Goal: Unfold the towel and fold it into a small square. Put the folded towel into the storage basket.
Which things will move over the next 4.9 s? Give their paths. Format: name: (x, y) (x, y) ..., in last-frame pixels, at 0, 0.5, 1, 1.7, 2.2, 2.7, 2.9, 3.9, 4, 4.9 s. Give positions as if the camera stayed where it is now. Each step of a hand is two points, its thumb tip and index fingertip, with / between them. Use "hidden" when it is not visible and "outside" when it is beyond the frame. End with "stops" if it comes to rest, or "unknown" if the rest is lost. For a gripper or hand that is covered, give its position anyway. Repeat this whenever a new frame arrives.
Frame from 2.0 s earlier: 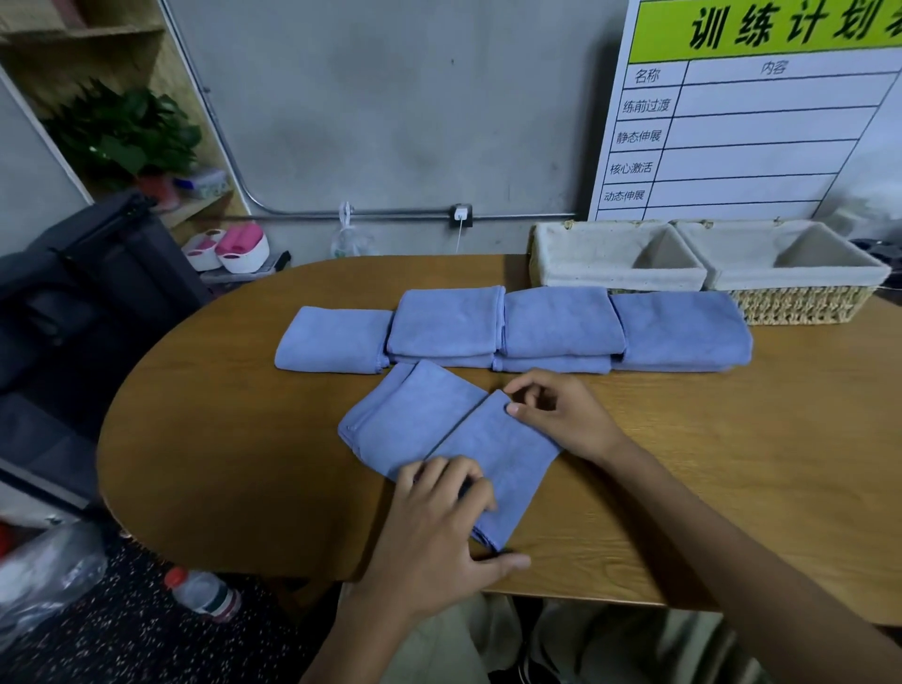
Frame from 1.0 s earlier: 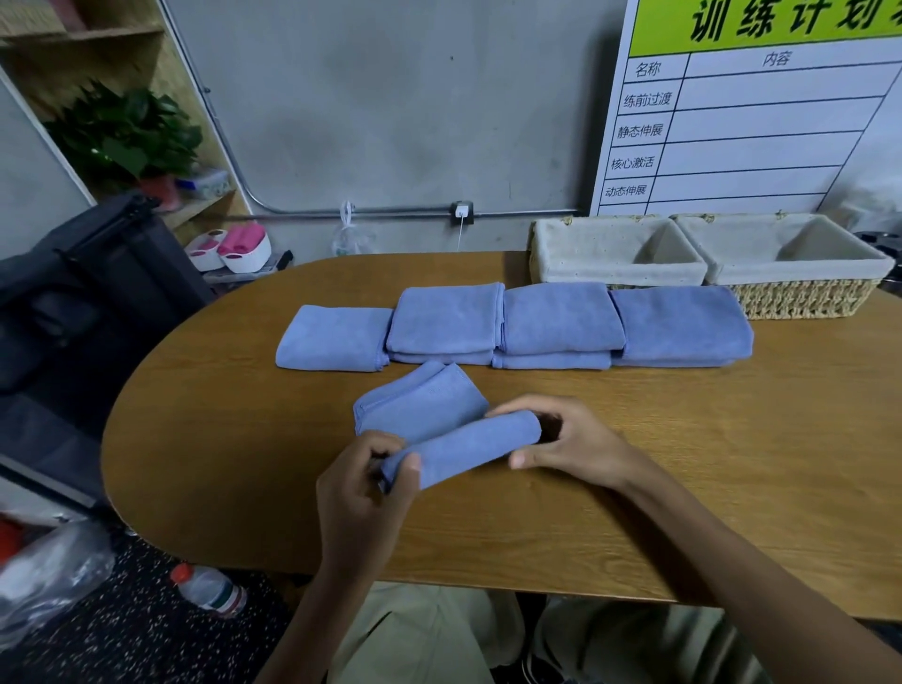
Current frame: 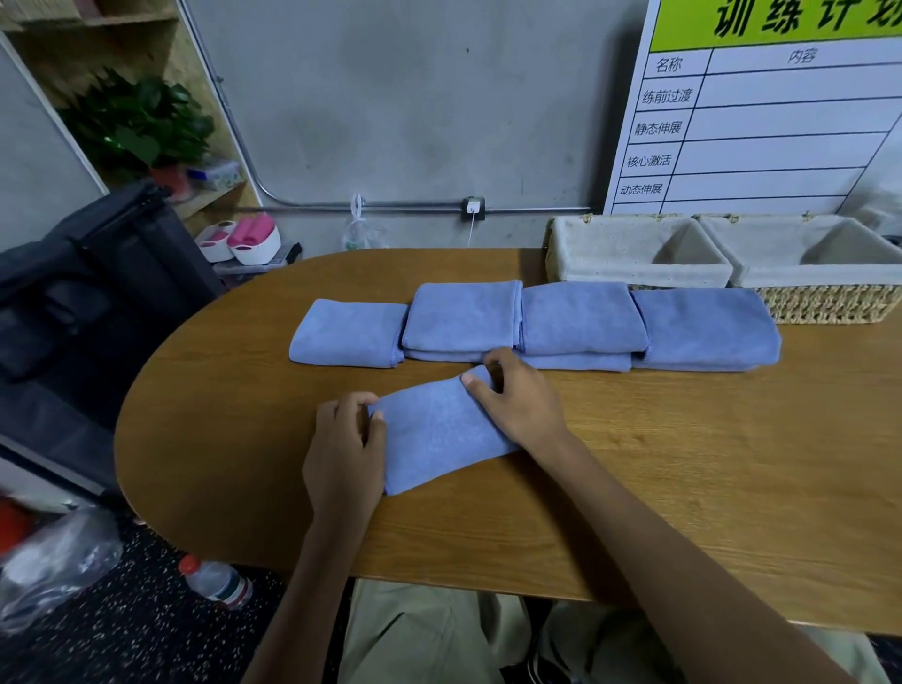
blue towel: (438, 429) (446, 439) (436, 430) (348, 288) (341, 309) (369, 314) (352, 313) stops
wicker basket with white liner: (637, 254) (637, 254) (637, 254) (637, 254) (637, 254) (637, 254) (637, 254) (627, 220) (634, 184) (574, 464)
left hand: (377, 410)/(375, 398) (404, 424)/(375, 438) (402, 425)/(386, 428) (316, 267)/(299, 234) (308, 294)/(303, 271) (339, 304)/(346, 296) (351, 280)/(354, 283) (548, 206)/(544, 211) (547, 176)/(543, 185) (450, 431)/(463, 397)
right hand: (469, 371)/(486, 364) (453, 389)/(480, 401) (450, 378)/(463, 360) (386, 254)/(419, 236) (378, 291)/(387, 277) (490, 252)/(497, 241) (597, 245)/(601, 241) (688, 205)/(684, 192) (708, 160)/(709, 143) (685, 390)/(700, 332)

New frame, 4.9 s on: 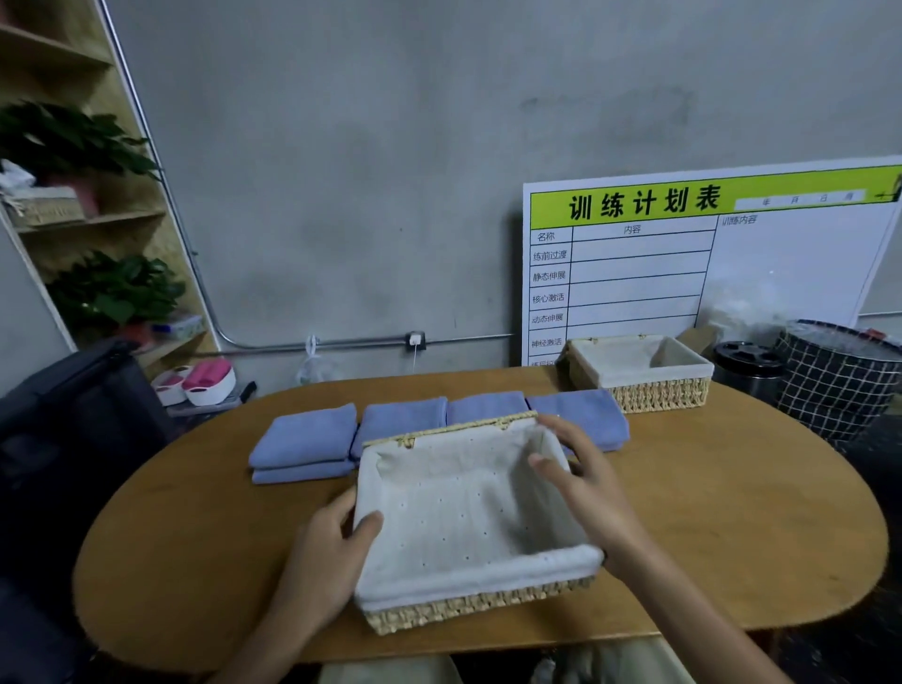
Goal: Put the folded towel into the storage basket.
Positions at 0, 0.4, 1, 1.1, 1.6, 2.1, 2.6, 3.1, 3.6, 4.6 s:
blue towel: (304, 437) (304, 437) (304, 437) (304, 437) (304, 437) (304, 437) (300, 431) (298, 424) (355, 379) (441, 499)
wicker basket with white liner: (472, 519) (478, 544) (476, 545) (476, 544) (475, 528) stops
left hand: (383, 506)/(391, 478) (392, 526)/(407, 501) (390, 526)/(410, 515) (390, 526)/(411, 517) (393, 510)/(412, 503) (345, 472)/(360, 493) (305, 438)/(312, 465) (303, 416)/(303, 424) (328, 370)/(325, 356) (431, 507)/(433, 458)
right hand: (534, 454)/(536, 416) (535, 486)/(537, 451) (533, 488)/(537, 458) (532, 487)/(537, 457) (528, 476)/(533, 445) (524, 441)/(529, 433) (327, 418)/(325, 412) (323, 421)/(319, 422) (386, 349)/(386, 345) (449, 502)/(443, 469)

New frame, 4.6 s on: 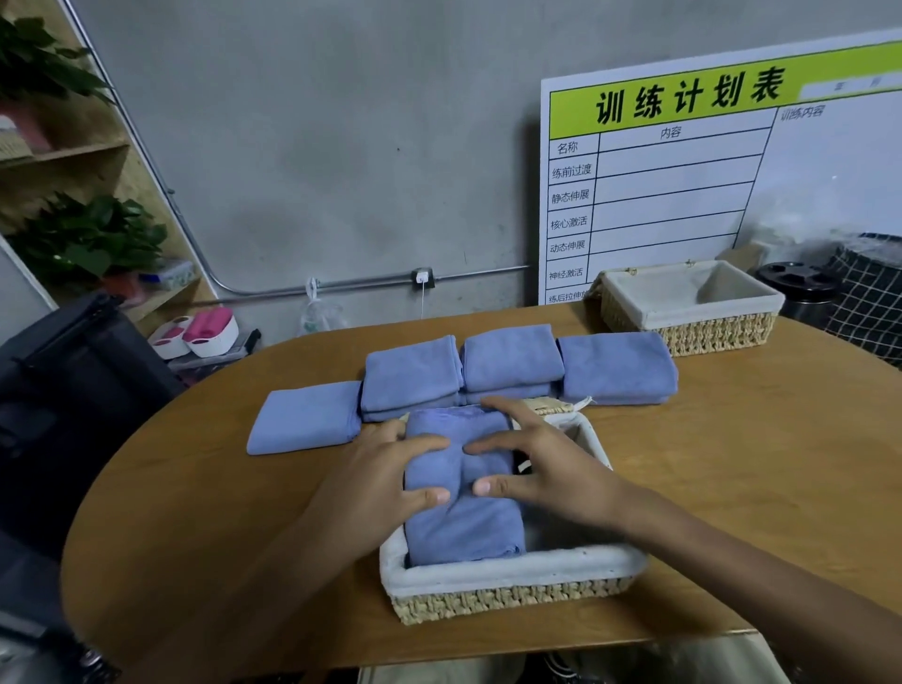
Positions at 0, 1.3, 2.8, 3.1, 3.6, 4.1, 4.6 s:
blue towel: (462, 484) (454, 498) (462, 513) (463, 515) (462, 516) (459, 529) (459, 529)
blue towel: (306, 417) (306, 417) (306, 417) (306, 417) (306, 417) (303, 406) (295, 393)
left hand: (450, 491)/(449, 431) (438, 484)/(436, 439) (442, 553)/(432, 493) (442, 516)/(417, 489) (449, 509)/(442, 482) (292, 420)/(281, 416) (301, 388)/(292, 376)
right hand: (472, 489)/(463, 445) (483, 490)/(464, 449) (487, 540)/(469, 476) (488, 509)/(472, 474) (484, 512)/(472, 485) (317, 389)/(317, 379) (316, 399)/(314, 394)

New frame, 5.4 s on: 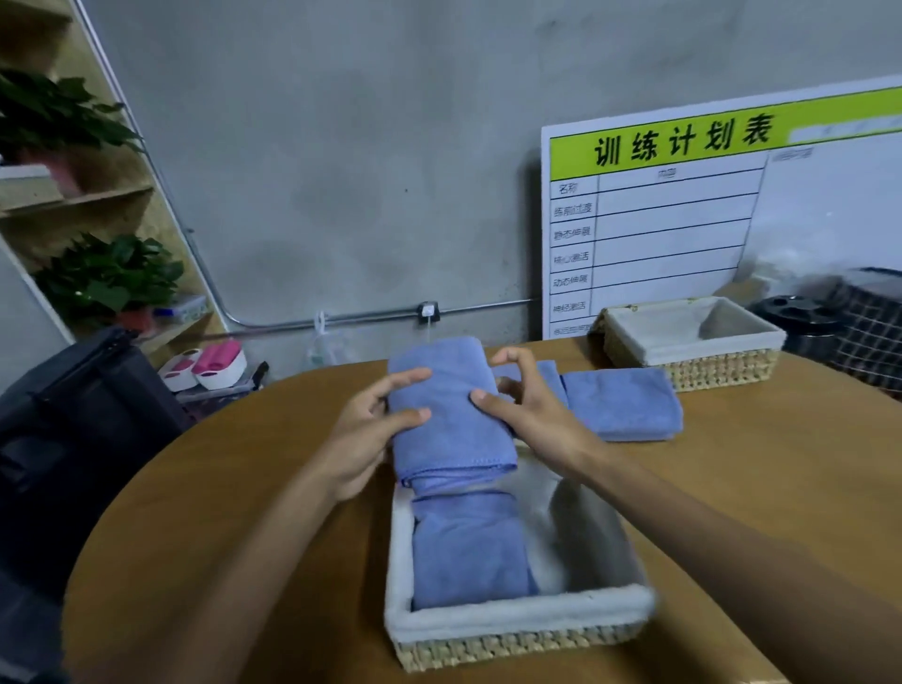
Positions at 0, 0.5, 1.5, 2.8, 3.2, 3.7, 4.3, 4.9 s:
blue towel: (450, 412) (556, 503) (553, 535) (552, 549) (549, 554) (549, 544) (571, 564) (571, 564)
left hand: (429, 414)/(430, 373) (535, 500)/(540, 463) (546, 547)/(545, 504) (539, 551)/(537, 495) (539, 550)/(537, 493) (511, 540)/(520, 500) (407, 433)/(409, 454) (401, 383)/(388, 393)
right hand: (473, 392)/(486, 367) (566, 483)/(550, 450) (575, 541)/(574, 503) (573, 539)/(551, 486) (568, 530)/(545, 484) (567, 533)/(547, 496) (421, 387)/(425, 379) (413, 388)/(422, 365)

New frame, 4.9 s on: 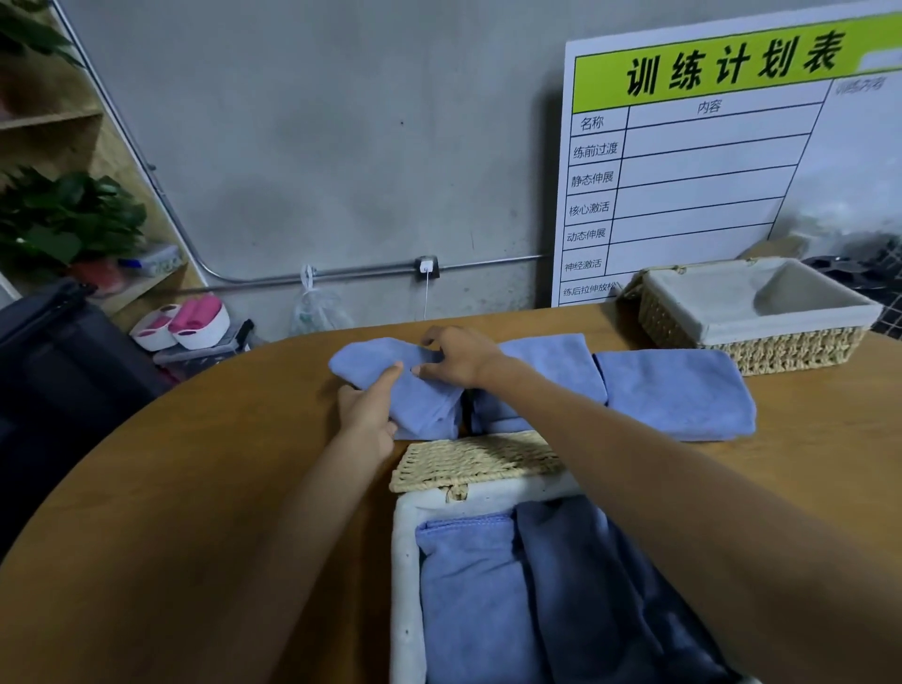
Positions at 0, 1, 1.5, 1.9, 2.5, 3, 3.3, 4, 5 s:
blue towel: (402, 381) (501, 596) (495, 597) (504, 609) (508, 600) (509, 603) (511, 613) (493, 635) (493, 635)
blue towel: (437, 427) (437, 427) (437, 427) (437, 427) (437, 427) (437, 427) (437, 427) (407, 388) (585, 507)
left hand: (397, 363)/(382, 373) (479, 571)/(477, 515) (487, 659)/(476, 515) (489, 675)/(483, 530) (484, 670)/(484, 521) (488, 654)/(480, 526) (471, 595)/(471, 549) (388, 389)/(374, 371) (538, 479)/(526, 418)
right hand: (413, 368)/(424, 339) (522, 554)/(533, 536) (502, 584)/(520, 541) (540, 645)/(506, 531) (542, 672)/(507, 529) (540, 656)/(498, 523) (532, 634)/(495, 530) (409, 408)/(405, 407) (585, 427)/(601, 347)

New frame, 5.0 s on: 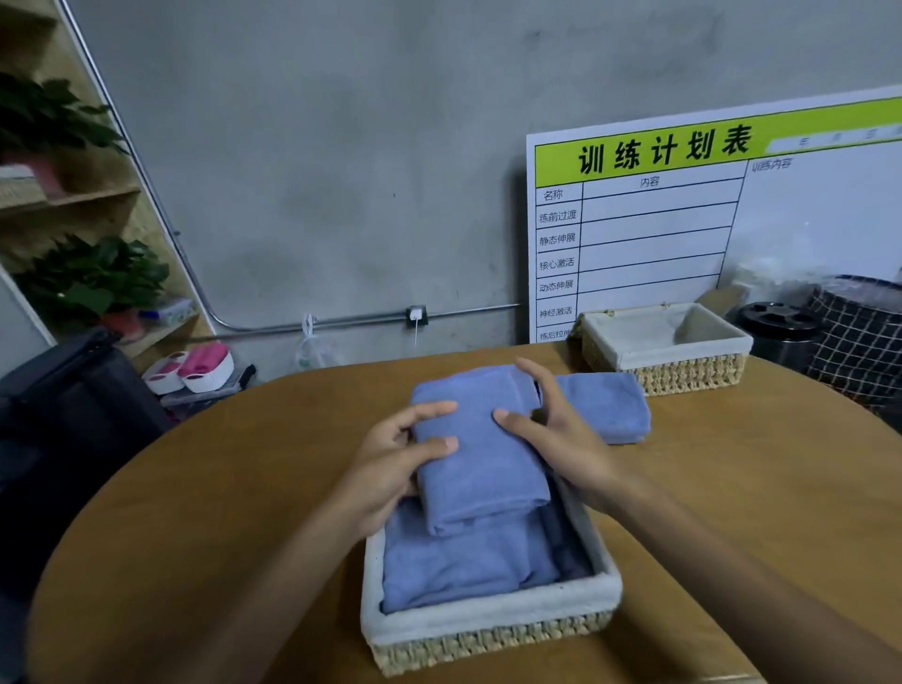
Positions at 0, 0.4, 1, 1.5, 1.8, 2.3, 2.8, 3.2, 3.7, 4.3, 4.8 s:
blue towel: (478, 447) (526, 510) (532, 520) (531, 517) (529, 520) (528, 529) stops
wicker basket with white liner: (486, 557) (486, 557) (486, 557) (486, 557) (486, 557) (486, 557) (486, 557) (486, 557) (486, 557) (484, 554) (362, 553)
left hand: (464, 447)/(458, 408) (511, 491)/(518, 452) (522, 519)/(520, 461) (505, 521)/(509, 456) (502, 543)/(506, 466) (509, 547)/(512, 471) (517, 582)/(508, 463) (511, 578)/(501, 457) (504, 585)/(503, 468) (387, 459)/(378, 443) (286, 462)/(284, 445)
right hand: (494, 411)/(510, 361) (531, 478)/(528, 440) (541, 490)/(528, 455) (535, 504)/(534, 465) (539, 541)/(534, 480) (536, 542)/(522, 484) (536, 569)/(528, 492) (553, 568)/(529, 471) (549, 573)/(523, 487) (538, 450)/(530, 441) (428, 455)/(433, 438)

